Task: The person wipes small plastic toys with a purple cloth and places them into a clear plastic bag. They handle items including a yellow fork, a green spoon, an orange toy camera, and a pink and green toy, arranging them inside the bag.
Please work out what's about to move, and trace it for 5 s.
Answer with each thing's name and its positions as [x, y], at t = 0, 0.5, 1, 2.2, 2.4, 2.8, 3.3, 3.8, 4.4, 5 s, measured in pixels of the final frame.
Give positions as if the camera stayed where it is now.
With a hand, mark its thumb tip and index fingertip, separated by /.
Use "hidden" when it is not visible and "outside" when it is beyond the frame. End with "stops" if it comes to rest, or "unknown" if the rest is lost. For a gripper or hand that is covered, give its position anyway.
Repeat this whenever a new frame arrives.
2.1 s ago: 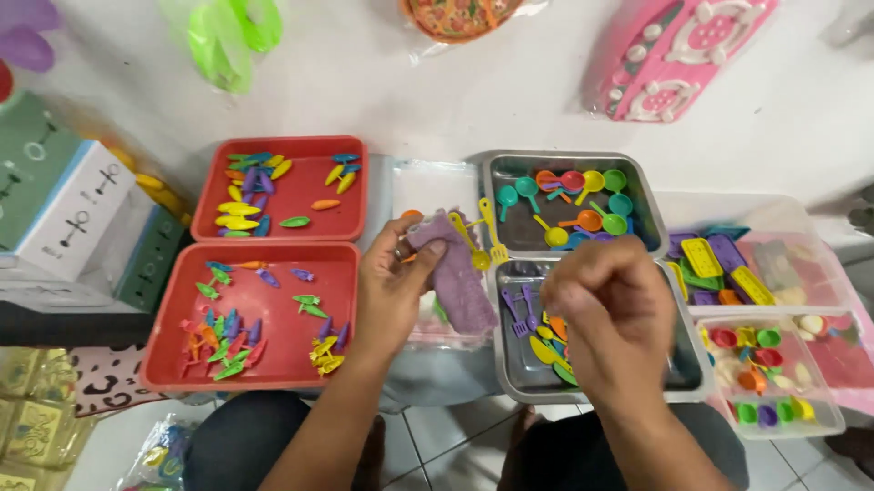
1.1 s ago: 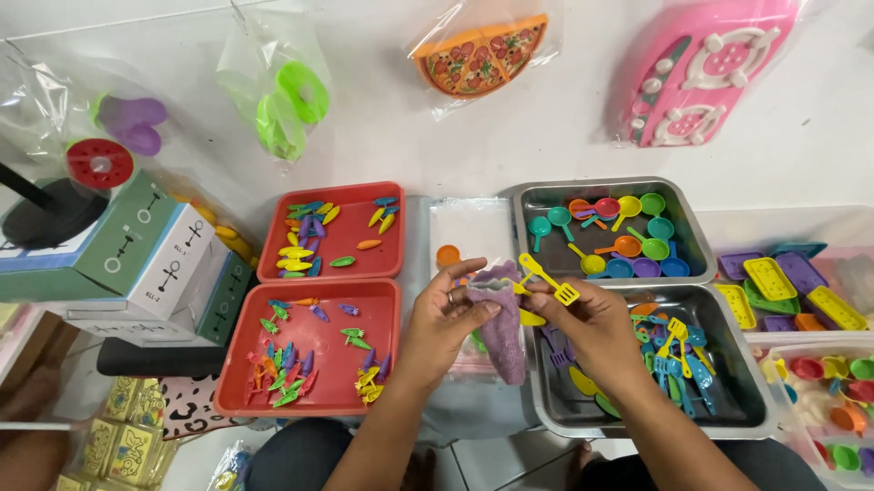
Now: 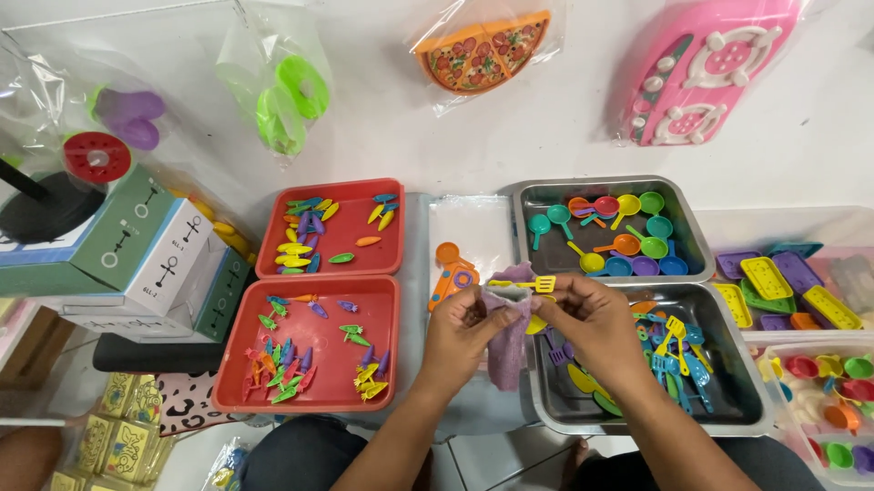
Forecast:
purple cloth: [507, 331] [504, 331] [508, 355] [526, 337] [499, 295] [492, 294] [498, 294] [500, 311] [487, 316] [508, 327]
yellow toy utensil set: [530, 296] [536, 303] [551, 334] [554, 305] [512, 269] [510, 263] [533, 269] [531, 274] [526, 287] [536, 291]
left hand: [515, 314]/[507, 314] [514, 310]/[506, 317] [518, 320]/[505, 346] [516, 315]/[513, 302] [480, 289]/[475, 274] [480, 301]/[475, 278] [486, 286]/[477, 272] [486, 284]/[486, 294] [431, 260]/[489, 270] [476, 308]/[510, 291]
right hand: [531, 303]/[532, 294] [533, 304]/[531, 273] [546, 313]/[538, 299] [534, 315]/[538, 289] [540, 294]/[561, 255] [523, 319]/[526, 304] [533, 311]/[534, 300] [530, 317]/[527, 305] [542, 296]/[533, 290] [549, 290]/[543, 289]

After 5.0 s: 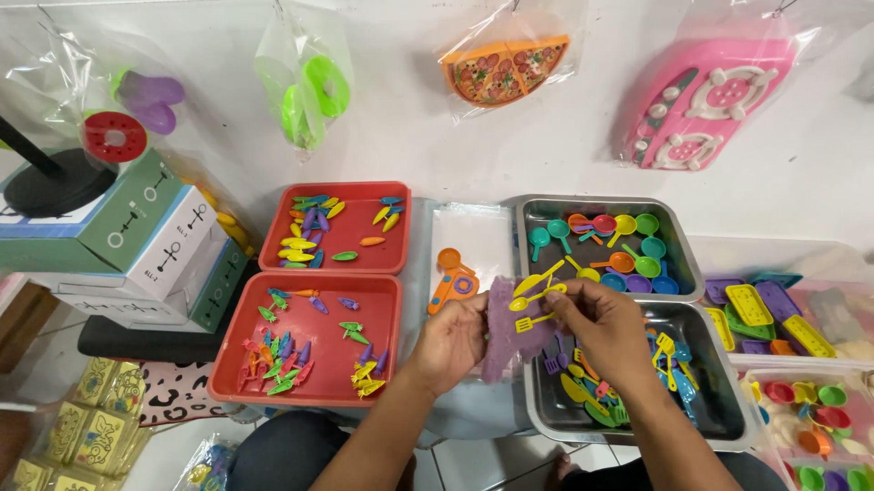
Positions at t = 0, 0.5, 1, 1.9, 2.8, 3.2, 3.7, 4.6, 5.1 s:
purple cloth: [509, 331] [509, 345] [506, 353] [456, 303] [514, 323] [513, 338] [508, 356] [506, 344] [502, 326]
yellow toy utensil set: [537, 299] [531, 295] [530, 304] [567, 269] [467, 270] stops
left hand: [479, 311]/[513, 296] [511, 314]/[506, 320] [514, 318]/[509, 324] [443, 289]/[455, 276] [504, 322]/[495, 282] [507, 320]/[502, 312] [507, 316]/[511, 313] [509, 328]/[506, 285] [482, 295]/[486, 298]
right hand: [549, 299]/[543, 298] [536, 314]/[531, 311] [537, 320]/[530, 316] [576, 285]/[570, 283] [530, 318]/[529, 301] [528, 327]/[530, 308] [532, 324]/[531, 310] [521, 329]/[522, 303] [545, 307]/[550, 298]

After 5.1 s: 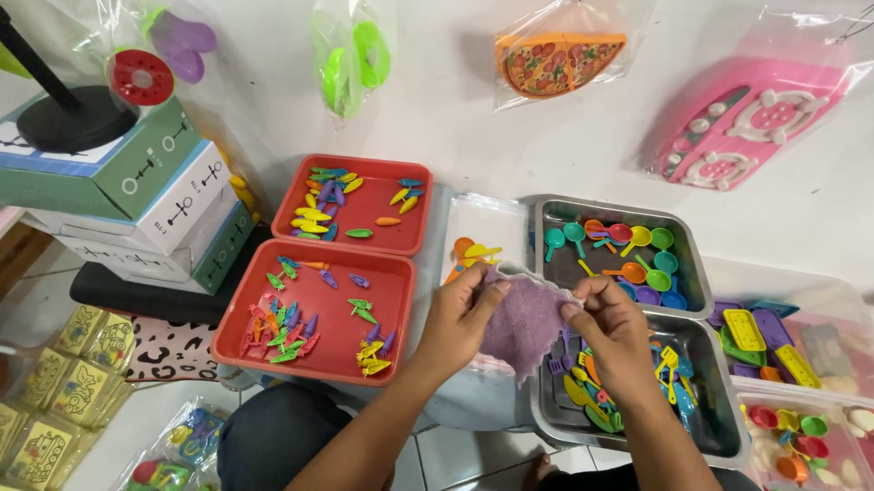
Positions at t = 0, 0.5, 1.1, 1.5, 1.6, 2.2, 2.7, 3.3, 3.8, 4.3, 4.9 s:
purple cloth: [523, 322] [536, 347] [638, 271] [619, 277] [618, 283] [614, 289] [609, 288] [515, 339] [538, 333] [552, 306] [520, 352]
yellow toy corn pair: [403, 199] [403, 199] [403, 199] [403, 199] [403, 199] [402, 189] [395, 195] [500, 340] [515, 339] [545, 294] [520, 313]
blue toy corn pair: [412, 187] [412, 187] [412, 187] [412, 187] [412, 187] [409, 178] [400, 229] stops
left hand: [509, 289]/[511, 292] [517, 337]/[508, 346] [409, 244]/[415, 236] [332, 231]/[337, 218] [350, 220]/[355, 211] [398, 200]/[396, 188] [397, 208]/[394, 188] [514, 354]/[509, 335] [511, 361]/[525, 335] [432, 283]/[437, 267] [491, 337]/[498, 328]
right hand: [566, 308]/[572, 299] [574, 309]/[567, 305] [671, 269]/[666, 254] [649, 268]/[642, 256] [641, 273]/[633, 260] [640, 275]/[628, 267] [629, 273]/[622, 274] [568, 336]/[528, 343] [551, 349]/[546, 323] [557, 313]/[562, 299] [521, 351]/[521, 337]

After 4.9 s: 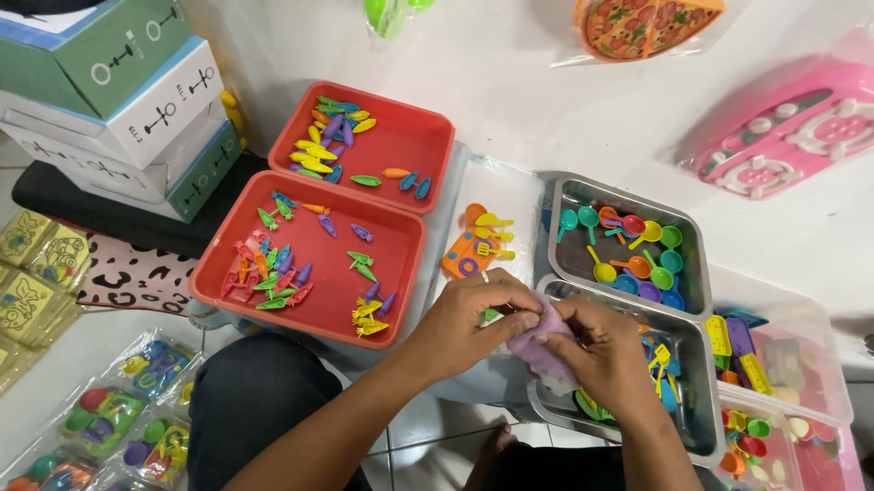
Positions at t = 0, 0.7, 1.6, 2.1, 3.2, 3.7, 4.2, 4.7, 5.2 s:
purple cloth: [541, 341] [551, 340] [570, 307] [535, 320] [547, 334] [550, 331] [553, 325] [555, 329] [629, 308]
yellow toy corn pair: [547, 300] [514, 323] [528, 287] [531, 292] [549, 316] [567, 315] [572, 310] [567, 301] hidden
left hand: [526, 326]/[535, 317] [522, 335]/[546, 316] [513, 303]/[514, 278] [519, 311]/[517, 279] [522, 312]/[535, 298] [508, 310]/[540, 290] [530, 321]/[541, 296] [530, 314]/[536, 276] [496, 239]/[507, 219]
right hand: [542, 340]/[545, 326] [548, 321]/[553, 331] [599, 295]/[583, 287] [537, 331]/[542, 304] [544, 342]/[554, 320] [543, 331]/[557, 316] [552, 332]/[549, 311] [561, 334]/[559, 279] [655, 311]/[631, 287]

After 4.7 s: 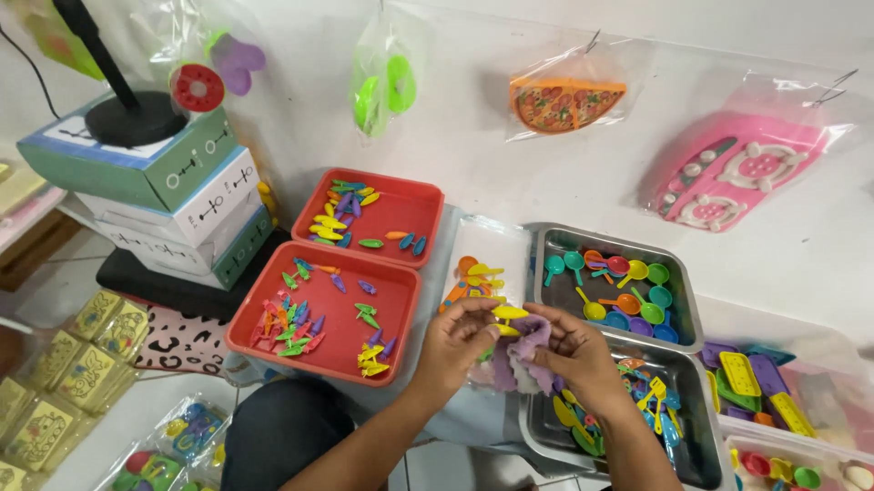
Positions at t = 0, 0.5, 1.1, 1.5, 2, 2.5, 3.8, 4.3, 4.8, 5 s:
purple cloth: [524, 355] [592, 333] [585, 336] [561, 342] [565, 344] [526, 330] [498, 371] [493, 372] [506, 364] [510, 361]
pink and green toy pair: hidden hidden hidden hidden [285, 296] [506, 324] [481, 348] [485, 345] [488, 342] [492, 339]
left hand: [492, 338]/[495, 305] [470, 280]/[479, 262] [312, 317]/[311, 290] [300, 314]/[308, 292] [306, 300]/[314, 288] [503, 334]/[503, 317] [483, 357]/[475, 320] [482, 363]/[477, 318] [489, 356]/[480, 344] [485, 354]/[484, 340]
right hand: [529, 359]/[525, 309] [612, 333]/[595, 314] [602, 322]/[593, 319] [577, 327]/[572, 323] [579, 330]/[570, 325] [530, 335]/[509, 312] [503, 363]/[493, 349] [503, 372]/[485, 351] [515, 353]/[512, 340] [520, 350]/[518, 330]

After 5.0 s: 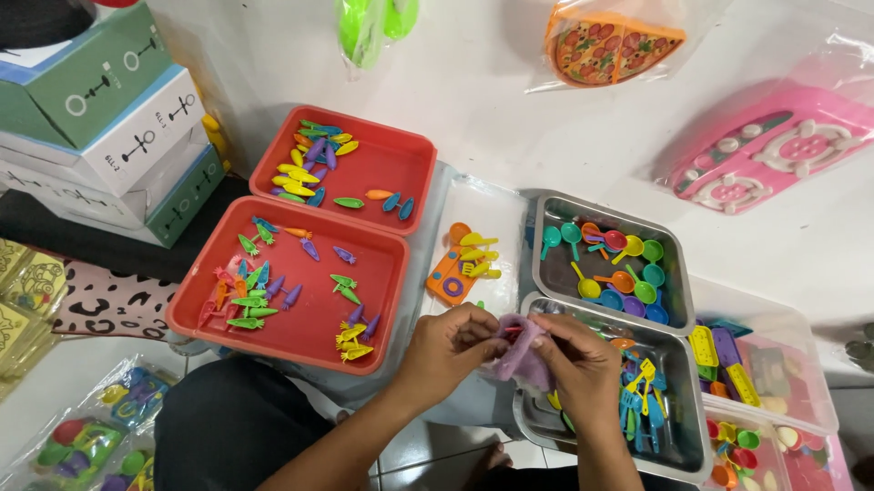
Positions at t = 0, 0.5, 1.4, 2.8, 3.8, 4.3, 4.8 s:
purple cloth: [522, 352] [527, 349] [503, 362] [528, 346] [580, 301] [601, 311] [645, 301]
pink and green toy pair: [508, 331] [486, 327] [498, 335] [512, 335] [489, 288] stops
left hand: [499, 347]/[499, 331] [501, 343]/[489, 309] [503, 347]/[486, 296] [498, 357]/[513, 344] [474, 292]/[469, 285] [515, 308]/[509, 264] [496, 279]/[492, 241]
right hand: [533, 341]/[532, 319] [544, 328]/[529, 316] [521, 351]/[504, 336] [529, 352]/[526, 324] [675, 307]/[601, 286] [679, 307]/[613, 293] [668, 290]/[657, 304]

